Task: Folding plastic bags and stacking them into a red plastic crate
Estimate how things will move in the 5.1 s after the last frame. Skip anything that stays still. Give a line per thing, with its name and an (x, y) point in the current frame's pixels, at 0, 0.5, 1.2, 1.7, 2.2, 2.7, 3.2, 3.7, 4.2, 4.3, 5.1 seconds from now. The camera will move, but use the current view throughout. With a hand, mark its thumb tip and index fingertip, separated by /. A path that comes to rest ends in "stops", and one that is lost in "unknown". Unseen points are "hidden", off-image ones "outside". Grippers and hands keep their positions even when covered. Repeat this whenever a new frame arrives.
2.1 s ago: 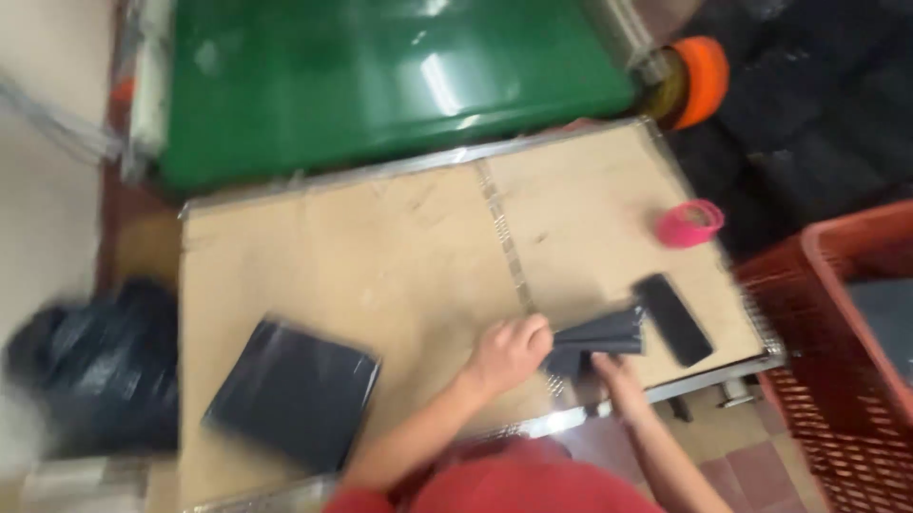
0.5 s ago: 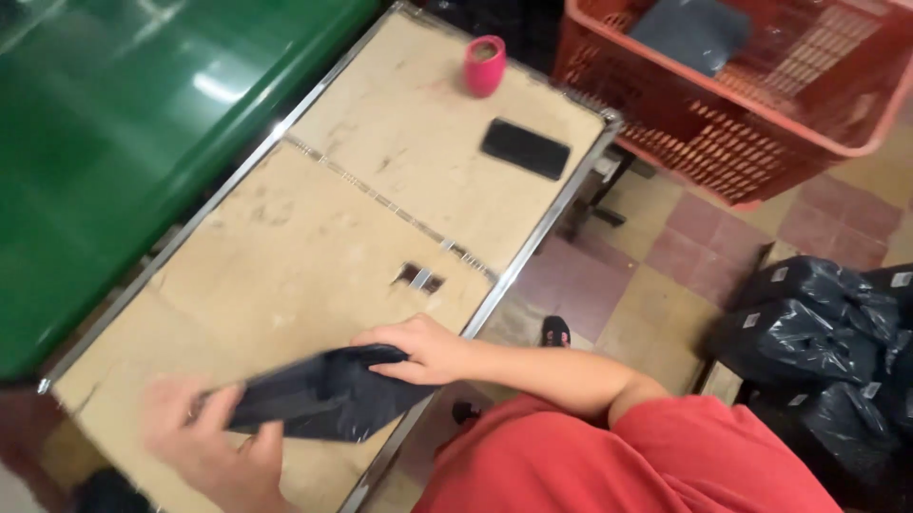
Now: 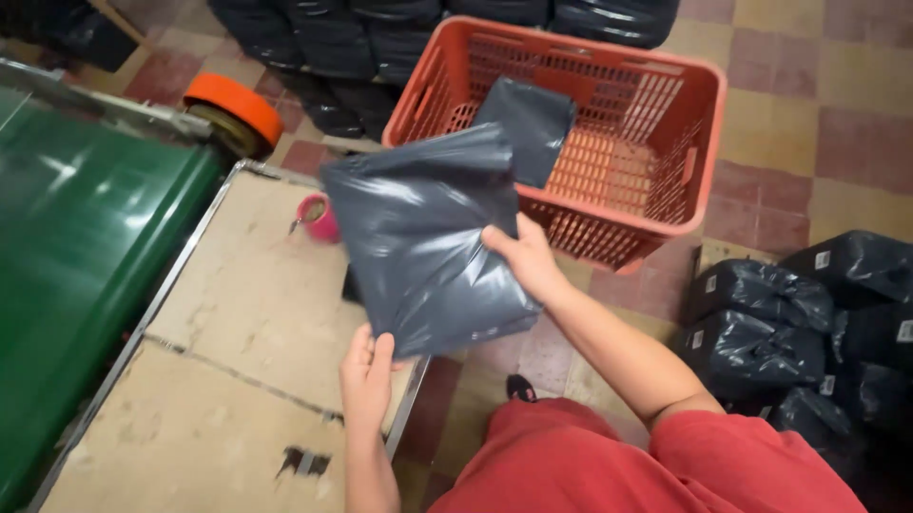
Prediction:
folded black plastic bag: (428, 242) (507, 113) (515, 132) (516, 134) (503, 127) stops
black plastic bag: hidden hidden hidden hidden hidden hidden outside outside outside outside (150, 277)
left hand: (383, 339)/(386, 330) (423, 317)/(429, 315) (422, 332)/(427, 329) (425, 358)/(428, 354) (431, 349)/(434, 348) (339, 494)/(346, 484) outside outside/(55, 495) outside/(34, 510) outside outside
right hand: (484, 231)/(485, 221) (532, 116)/(536, 113) (535, 135)/(550, 131) (531, 147)/(531, 153) (524, 137)/(540, 147) (382, 257)/(379, 249) (221, 384)/(224, 382) (144, 310)/(157, 311) (136, 296)/(150, 302) (149, 335)/(160, 342) outside/(252, 486)

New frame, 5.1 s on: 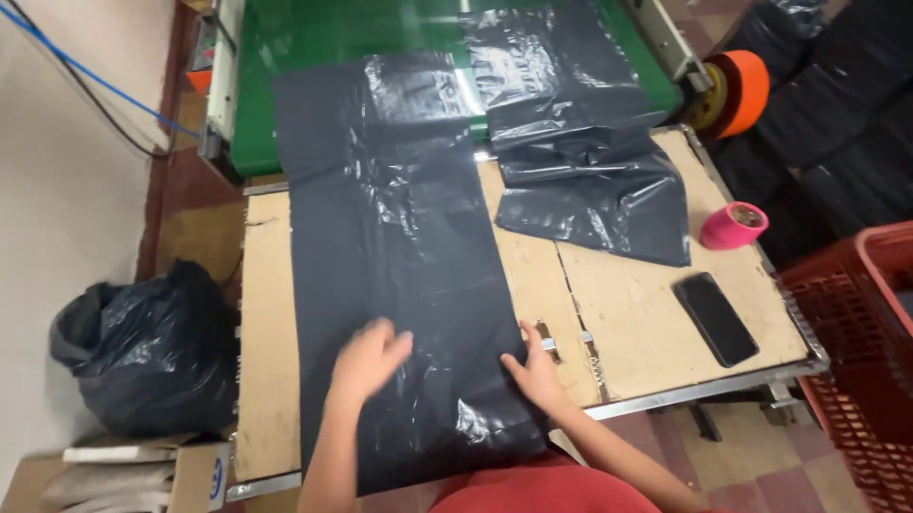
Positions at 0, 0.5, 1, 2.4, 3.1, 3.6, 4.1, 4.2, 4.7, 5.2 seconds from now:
black plastic bag: (399, 271) (407, 234) (393, 293) (427, 233) (415, 203) (419, 248) (419, 308) (414, 307) (421, 308) (428, 363)
left hand: (409, 346)/(387, 348) (483, 264)/(456, 230) (500, 426)/(504, 395) (323, 241)/(319, 248) (354, 241)/(340, 236) (342, 244)/(396, 244) (345, 291)/(328, 287) (372, 296)/(351, 282) (416, 359)/(378, 319) (437, 394)/(432, 411)
right hand: (505, 356)/(522, 321) (506, 360)/(519, 322) (507, 386)/(504, 350) (499, 196)/(497, 195) (459, 178)/(456, 142) (486, 228)/(477, 219) (503, 338)/(496, 311) (475, 324)/(467, 293) (477, 274)/(485, 238) (457, 432)/(445, 416)

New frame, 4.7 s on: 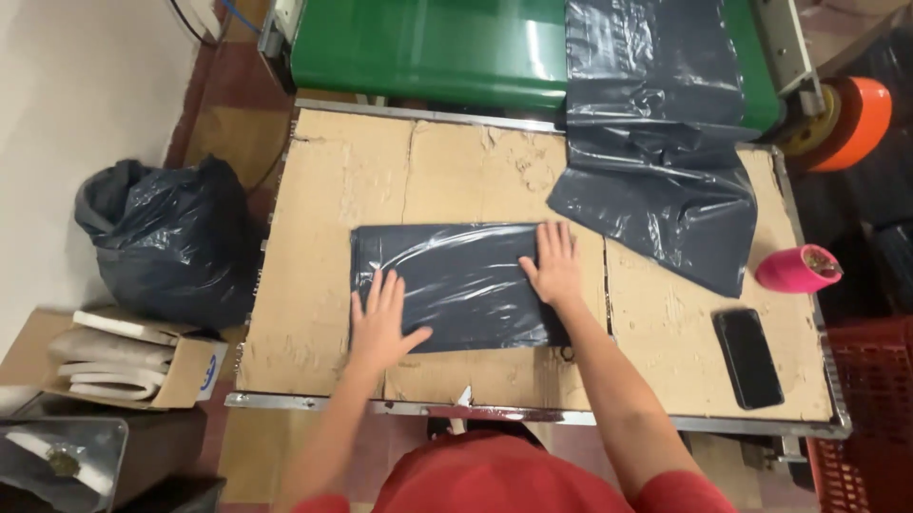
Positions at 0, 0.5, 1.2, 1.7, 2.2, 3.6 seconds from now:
black plastic bag: (459, 286) (451, 342) (361, 321) (375, 294) stops
black plastic bag: (656, 135) (656, 135) (656, 135) (663, 132) (665, 147) (580, 273)
left hand: (434, 331)/(405, 280) (450, 375)/(440, 388) (293, 304)/(284, 300) (567, 214)/(554, 171) (592, 223)/(599, 228) (546, 169)/(520, 185)
right hand: (515, 260)/(533, 225) (457, 413)/(448, 393) (601, 293)/(609, 264) (621, 216)/(630, 208) (612, 275)/(616, 263) (677, 244)/(679, 250)

